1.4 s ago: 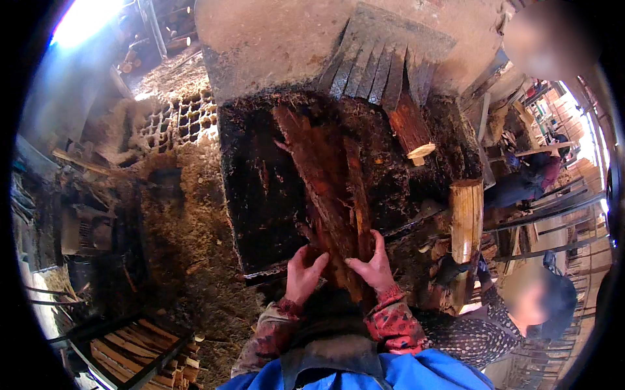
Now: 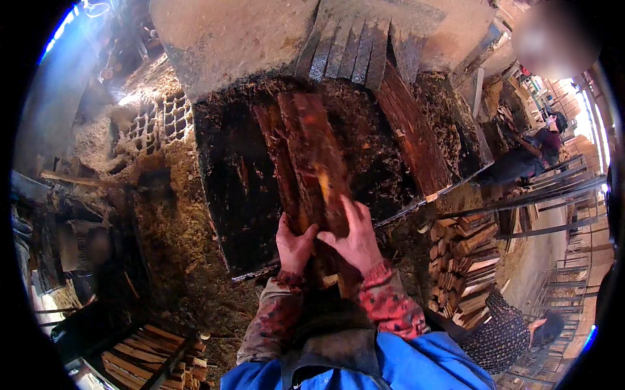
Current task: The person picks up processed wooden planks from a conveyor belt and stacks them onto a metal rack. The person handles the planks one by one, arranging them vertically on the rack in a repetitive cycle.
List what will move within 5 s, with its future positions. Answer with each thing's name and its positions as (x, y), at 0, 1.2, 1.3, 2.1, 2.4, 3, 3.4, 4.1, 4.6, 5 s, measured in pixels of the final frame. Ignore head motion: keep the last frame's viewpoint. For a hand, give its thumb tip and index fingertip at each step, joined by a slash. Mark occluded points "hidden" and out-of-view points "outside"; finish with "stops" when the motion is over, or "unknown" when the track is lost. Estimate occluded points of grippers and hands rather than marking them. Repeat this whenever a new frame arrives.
bundle of bark-covered wooden slabs: (308, 185) (263, 204) (262, 204) (260, 212) (263, 220) (271, 213) (265, 212) (267, 207) stops
tan slab with bark patches: hidden (311, 166) (311, 166) (304, 175) (282, 201) (289, 207) (289, 208) (292, 197) (293, 201) (295, 203)
pale knotted plank with bark back: hidden hidden hidden (320, 165) (320, 165) (302, 184) (305, 185) (258, 207) stops
dark reddish bark slab: hidden hidden hidden hidden hidden hidden hidden (396, 156) (314, 158) (319, 171)
left hand: (314, 223)/(298, 208) (268, 229)/(259, 221) (270, 229)/(259, 221) (268, 236)/(250, 222) (269, 233)/(252, 220) (269, 233)/(252, 219) (264, 232)/(244, 220) (261, 225)/(246, 220) (268, 229)/(249, 220) (268, 230)/(248, 221)
right hand: (326, 233)/(346, 199) (289, 277)/(303, 254) (286, 282)/(298, 257) (311, 220)/(320, 193) (300, 264)/(307, 230) (354, 235)/(364, 207) (349, 237)/(353, 231) (279, 250)/(280, 231) (335, 222)/(349, 198) (331, 246)/(351, 219)

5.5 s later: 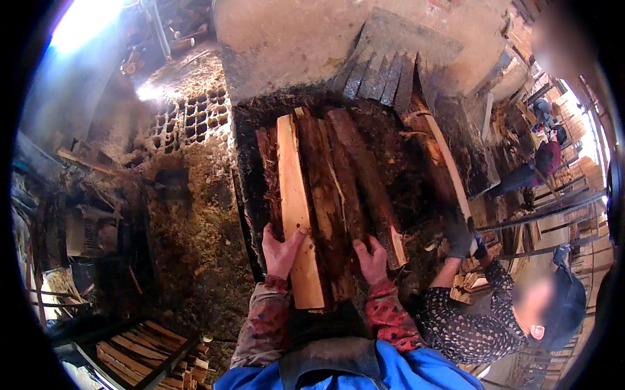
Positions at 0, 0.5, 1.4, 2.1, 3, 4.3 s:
dark reddish bark slab: (346, 195) (336, 204) (333, 210) hidden hidden hidden
bark slab with pale scraped tip: (369, 183) (369, 183) (349, 184) (321, 197) (326, 195) (322, 199)
narrow brown bark slab: hidden hidden hidden hidden (351, 152) (343, 197)
right hand: (354, 246)/(362, 236) (344, 262)/(348, 251) (367, 266)/(388, 238) (327, 265)/(350, 238) (372, 216)/(384, 195) (379, 258)/(390, 231)

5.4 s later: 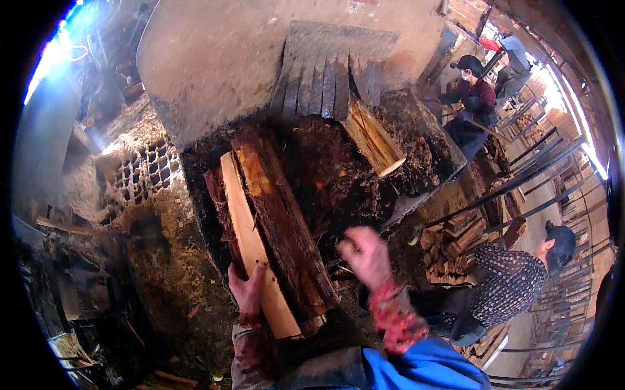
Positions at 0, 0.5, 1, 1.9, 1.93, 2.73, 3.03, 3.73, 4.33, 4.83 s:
bundle of bark-covered wooden slabs: (269, 234) (271, 234) (272, 235) (270, 236) (269, 236) (276, 226) (276, 224) (267, 229) (274, 237) (272, 240)
pale knotted plank with bark back: (249, 244) (252, 241) (252, 243) (253, 243) (252, 243) (333, 172) (327, 179) (291, 201) (269, 238) (267, 241)
rough yellow slab: (371, 139) (378, 144) (378, 155) (310, 241) (304, 242) (256, 223) (256, 224) (249, 229) (244, 235) (244, 235)
thin dark red bark slab: hidden hidden hidden hidden hidden hidden hidden (363, 128) (363, 128) (379, 162)
left hand: (261, 263)/(241, 258) (260, 264)/(245, 259) (260, 264)/(246, 258) (260, 262)/(245, 256) (260, 261)/(245, 255) (261, 252)/(244, 246) (264, 252)/(245, 246) (262, 256)/(242, 251) (261, 271)/(241, 263) (260, 273)/(241, 266)
right hand: (344, 244)/(351, 236) (398, 165)/(406, 161) (403, 174)/(415, 170) (353, 309)/(359, 303) (348, 309)/(355, 302) (292, 296)/(293, 291) (347, 240)/(356, 223) (309, 289)/(325, 249) (374, 199)/(380, 189) (392, 189)/(395, 174)

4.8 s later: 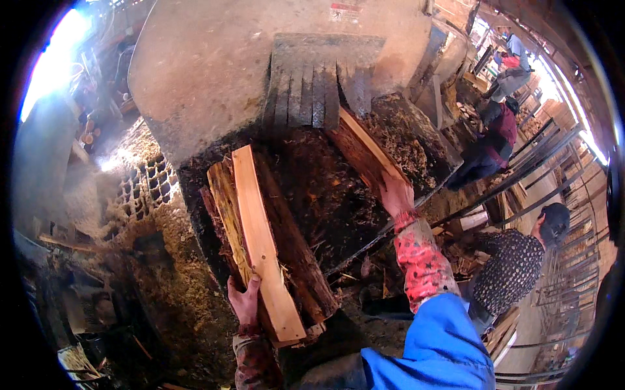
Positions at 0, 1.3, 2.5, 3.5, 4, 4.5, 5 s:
thin dark red bark slab: (365, 158) (292, 228) (280, 224) (284, 233) (288, 240) (292, 240) hidden
narrow tan plank: hidden (383, 175) (383, 175) (290, 213) (293, 213) (298, 213) (294, 218)
dark brown bark slab: hidden hidden (332, 133) (332, 133) (361, 146) (371, 158) (369, 175)
right hand: (383, 186)/(385, 171) (312, 262)/(314, 251) (281, 208)/(285, 208) (302, 237)/(303, 222) (384, 171)/(398, 168) (394, 197)/(407, 180) (410, 210)/(413, 194)

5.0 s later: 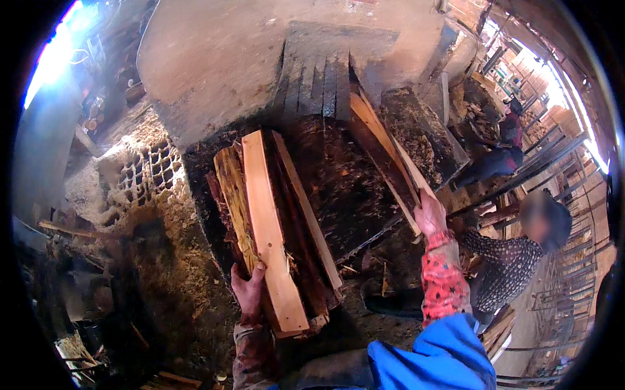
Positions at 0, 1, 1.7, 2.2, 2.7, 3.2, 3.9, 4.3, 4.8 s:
dark brown bark slab: (385, 171) (293, 222) (306, 222) hidden hidden hidden hidden hidden hidden
smooth pale plank: (395, 151) (336, 179) (319, 179) (294, 218) (293, 224) (295, 222) (300, 257) hidden hidden
wet orange-brown bark slab: hidden hidden (363, 128) (363, 128) (370, 136) (351, 167) (293, 209) (304, 221) (306, 240)
reddish brown bark slab: hidden hidden hidden hidden hidden (389, 120) (389, 120) (341, 173) (302, 190)
right hand: (418, 207)/(421, 191) (321, 291)/(328, 274) (339, 230)/(347, 204) (309, 266)/(317, 241) (381, 155)/(396, 141) (362, 217)/(369, 215) (331, 296)/(333, 279) (351, 224)/(364, 197) (331, 250)/(341, 223)

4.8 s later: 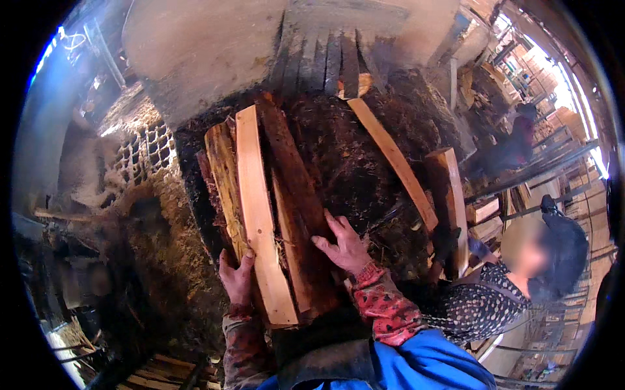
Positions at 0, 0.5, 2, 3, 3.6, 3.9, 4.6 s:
bundle of bark-covered wooden slabs: (270, 216) (271, 218) (278, 269) (278, 284) (260, 301) (251, 294) (210, 347)
pale knotted plank with bark back: (258, 214) (254, 217) (273, 272) (271, 289) (257, 304) (251, 298) (222, 336)
rough yellow slab: (228, 197) (227, 199) (236, 266) (233, 280) (220, 310) (210, 308) (205, 374)
reddish brown bark slab: (295, 175) (307, 187) hidden hidden hidden hidden hidden
left hand: (250, 252)/(230, 246) (246, 254)/(227, 248) (248, 322)/(258, 303) (275, 327)/(272, 313) (279, 340)/(273, 329) (278, 334)/(265, 321) (285, 358)/(266, 352)
right hand: (324, 238)/(335, 210) (394, 212)/(411, 196) (338, 260)/(330, 255) (326, 256)/(309, 270) (299, 264)/(285, 274) (283, 252)/(270, 270) (222, 288)/(228, 299)

